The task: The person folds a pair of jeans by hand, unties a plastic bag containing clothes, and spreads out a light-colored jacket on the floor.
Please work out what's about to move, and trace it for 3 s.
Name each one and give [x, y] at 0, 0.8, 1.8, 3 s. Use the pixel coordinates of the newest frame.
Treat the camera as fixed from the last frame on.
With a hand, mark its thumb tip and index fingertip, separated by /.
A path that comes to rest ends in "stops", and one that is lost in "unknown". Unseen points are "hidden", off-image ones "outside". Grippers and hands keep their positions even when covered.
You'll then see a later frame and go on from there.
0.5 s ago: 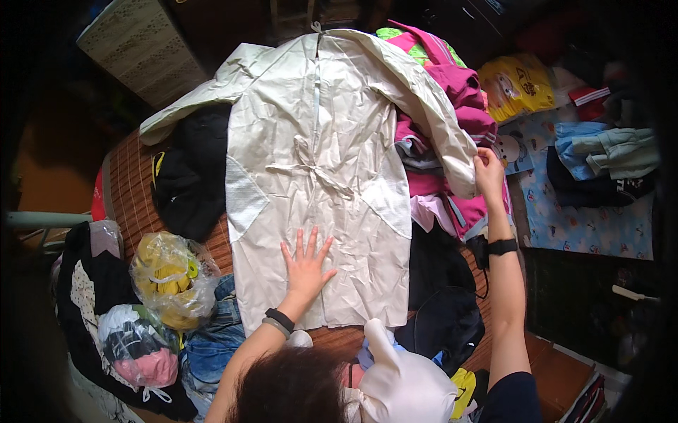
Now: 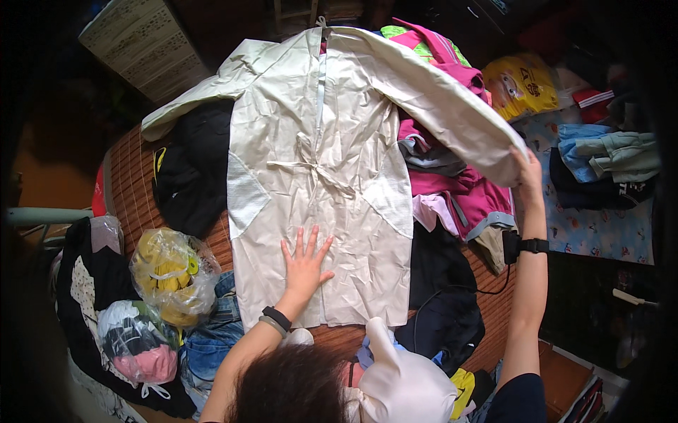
cream long jacket: [320, 178] [320, 177] [311, 173] [312, 189]
left hand: [331, 276]/[331, 239] [258, 136]/[263, 139] [271, 164]/[272, 173] [279, 195]/[269, 186]
right hand: [511, 148]/[511, 145] [372, 133]/[365, 107] [321, 166]/[288, 138] [303, 171]/[300, 153]

